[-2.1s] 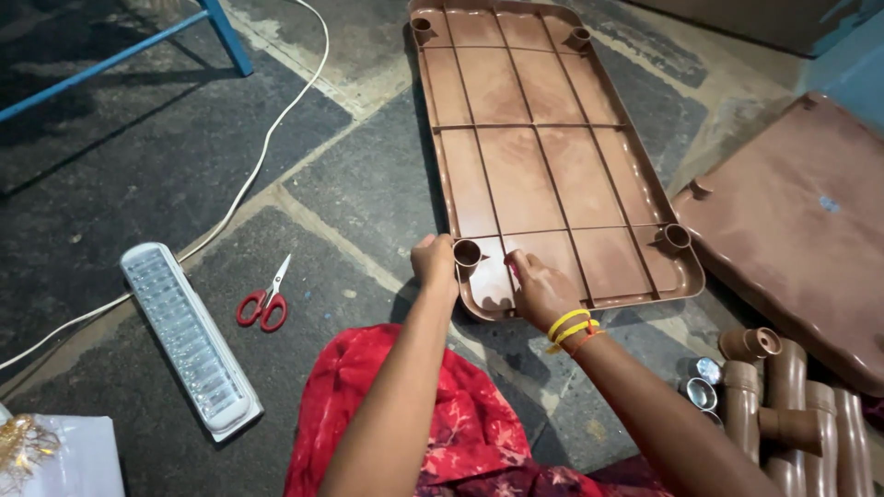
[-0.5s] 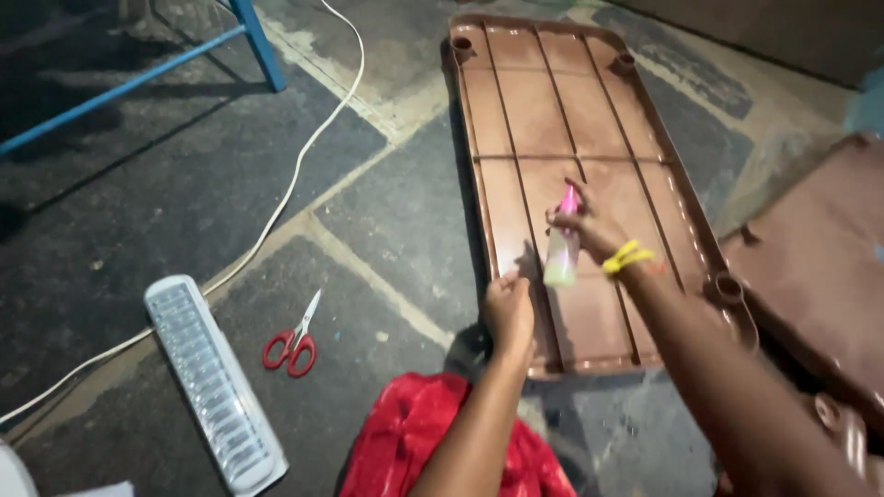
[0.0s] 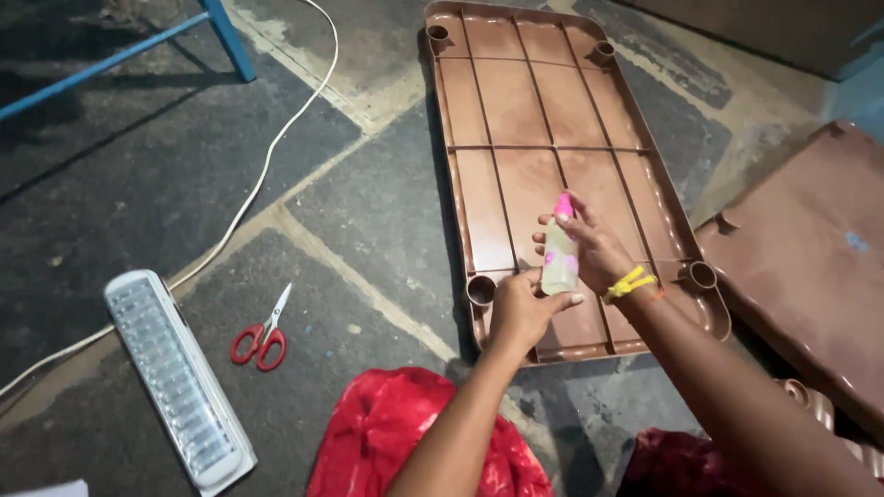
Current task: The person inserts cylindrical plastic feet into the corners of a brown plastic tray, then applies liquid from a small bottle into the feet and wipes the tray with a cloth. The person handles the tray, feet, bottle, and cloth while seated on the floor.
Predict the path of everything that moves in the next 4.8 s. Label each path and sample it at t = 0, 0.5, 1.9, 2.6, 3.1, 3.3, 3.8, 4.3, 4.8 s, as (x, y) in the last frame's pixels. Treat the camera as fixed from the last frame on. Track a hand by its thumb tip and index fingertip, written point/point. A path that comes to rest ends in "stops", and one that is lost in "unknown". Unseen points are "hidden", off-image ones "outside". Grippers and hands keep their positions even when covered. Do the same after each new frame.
small clear spray bottle with pink cap: (561, 248) (612, 316) (598, 326) (611, 333) (601, 335) (605, 332) (636, 321) (645, 340) (620, 367)
left hand: (579, 298)/(563, 281) (616, 374)/(591, 327) (581, 366)/(574, 330) (610, 400)/(600, 385) (542, 323)/(541, 310) (542, 323)/(540, 311) (542, 330)/(541, 318) (580, 366)/(564, 338) (573, 321)/(573, 302)
right hand: (562, 219)/(564, 192) (633, 303)/(651, 260) (635, 327)/(633, 277) (602, 323)/(628, 276) (577, 344)/(591, 313) (584, 340)/(598, 301) (619, 333)/(634, 295) (626, 318)/(638, 274) (595, 358)/(587, 282)

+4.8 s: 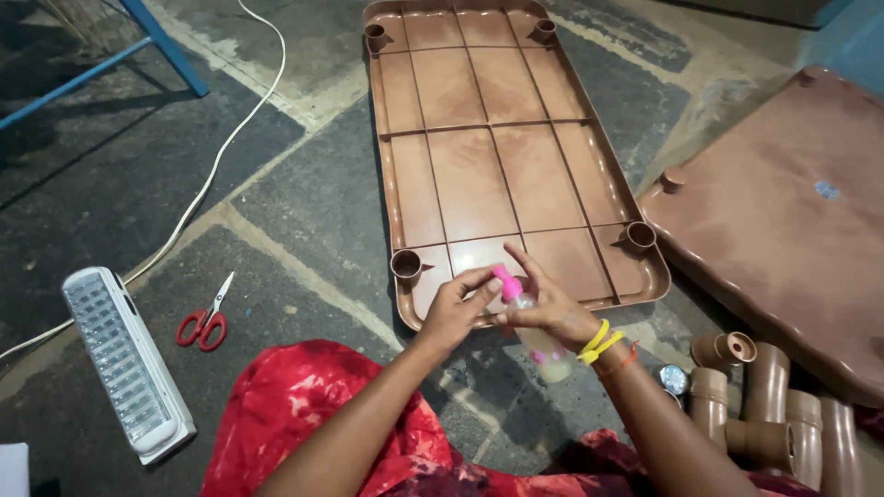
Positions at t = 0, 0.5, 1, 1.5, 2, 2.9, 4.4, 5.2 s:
small clear spray bottle with pink cap: (533, 326) (507, 291) (513, 299) (512, 294) (503, 289) (531, 299) (590, 254) (605, 266)
left hand: (492, 286)/(499, 269) (491, 279)/(486, 272) (490, 272)/(504, 262) (497, 279)/(496, 267) (515, 273)/(487, 229) (547, 255)/(527, 245) (596, 284)/(570, 241) (549, 336)/(538, 307)
right hand: (503, 318)/(503, 247) (490, 308)/(506, 267) (495, 308)/(505, 265) (489, 310)/(507, 258) (498, 291)/(492, 278) (541, 256)/(521, 270) (599, 244)/(576, 239) (595, 275)/(610, 225)

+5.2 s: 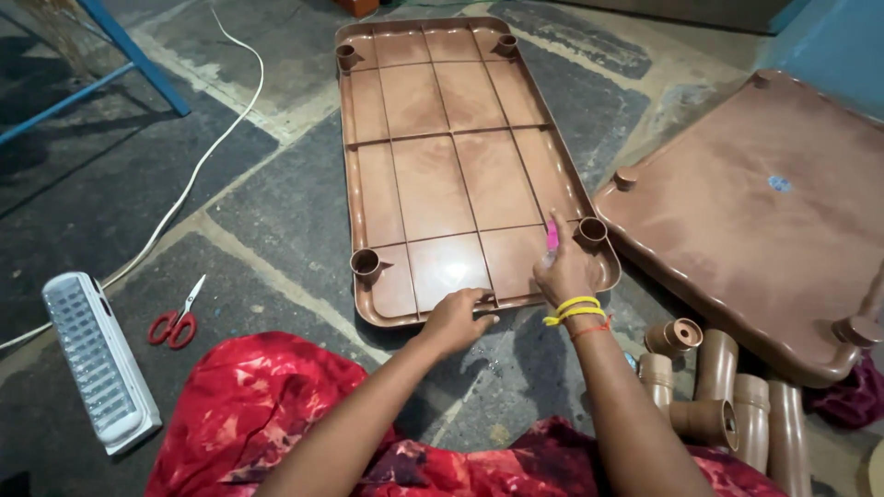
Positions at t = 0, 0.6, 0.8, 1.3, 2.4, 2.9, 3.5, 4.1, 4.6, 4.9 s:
small clear spray bottle with pink cap: (551, 254) (536, 272) (525, 272) (497, 275) hidden hidden hidden hidden (460, 179) (418, 215)
left hand: (498, 320)/(490, 294) (432, 311)/(436, 292) (431, 306)/(435, 288) (470, 328)/(461, 289) (338, 246)/(338, 237) (357, 247)/(361, 251) (358, 243)/(359, 237) (379, 231)/(382, 228) (396, 238)/(396, 231) (433, 258)/(413, 238)
right hand: (543, 263)/(554, 216) (515, 284)/(529, 248) (515, 292)/(520, 247) (488, 288)/(492, 244) (407, 263)/(389, 240) (387, 241)/(362, 220) (378, 203)/(359, 187) (427, 187)/(405, 158) (462, 187)/(456, 164) (397, 195)/(414, 153)

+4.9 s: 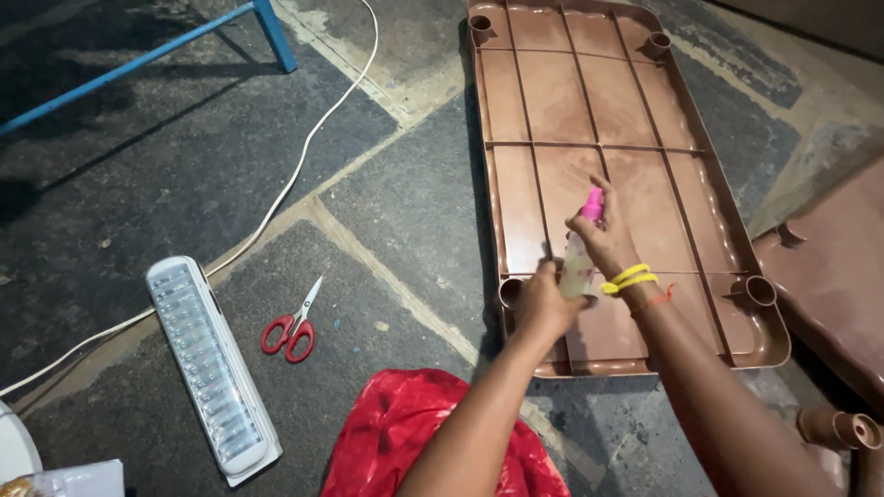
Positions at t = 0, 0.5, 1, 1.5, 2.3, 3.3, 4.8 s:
small clear spray bottle with pink cap: (581, 248) (621, 241) (631, 247) (641, 265) (648, 307) (619, 346) (651, 402)
left hand: (593, 301)/(563, 269) (573, 289)/(558, 266) (538, 268)/(533, 256) (541, 273)/(534, 261) (572, 280)/(562, 264) (617, 373)/(608, 298) (638, 327)/(638, 327)
right hand: (567, 223)/(590, 174) (600, 260)/(618, 202) (632, 265)/(621, 250) (627, 275)/(638, 220) (622, 301)/(683, 229) (635, 393)/(643, 345) (636, 438)/(623, 413)

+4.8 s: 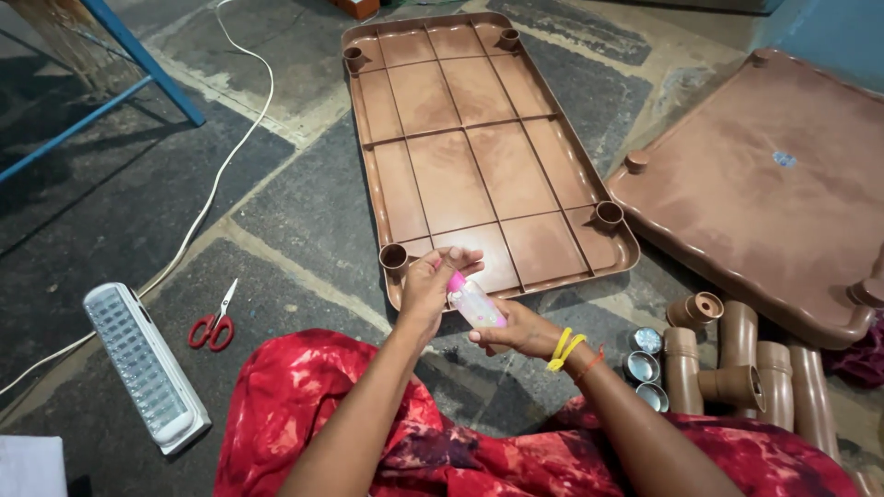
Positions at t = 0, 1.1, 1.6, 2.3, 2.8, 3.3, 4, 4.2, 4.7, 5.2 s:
small clear spray bottle with pink cap: (475, 305) (564, 297) outside (864, 407) stops
pale yellow plastic basin: hidden outside outside outside outside outside (519, 187) (370, 194) (282, 221) (287, 220)
left hand: (455, 250)/(467, 253) (554, 222)/(552, 206) (844, 362)/(779, 293) (862, 442)/(827, 400) (839, 408)/(839, 373) (656, 332)/(655, 302) (354, 215)/(349, 209) (251, 248)/(254, 251) (209, 251)/(188, 277) (273, 229)/(229, 238)
right hand: (471, 338)/(473, 326) (564, 305)/(564, 291) (845, 361)/outside outside outside outside (526, 277)/(515, 265) (392, 270)/(385, 270) (306, 283)/(310, 280) (353, 264)/(340, 239)

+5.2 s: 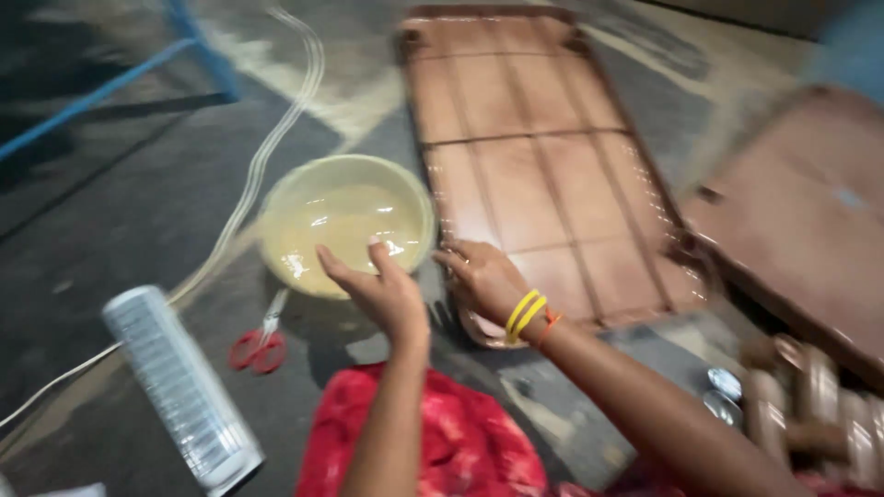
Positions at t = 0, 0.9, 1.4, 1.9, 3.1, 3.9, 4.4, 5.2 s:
maroon cloth: outside outside outside outside (416, 279) (418, 279) (415, 282) (389, 242)
left hand: (373, 243)/(317, 248) (744, 375)/(714, 329) (721, 375)/(694, 332) (776, 363)/(741, 303) (324, 231)/(298, 218) (349, 204)/(335, 210) (336, 211)/(328, 217) (341, 203)/(357, 198)
right hand: (451, 285)/(440, 256) outside outside outside (379, 255)/(366, 239) (359, 249)/(361, 227) (362, 252)/(355, 231) (383, 190)/(383, 171)

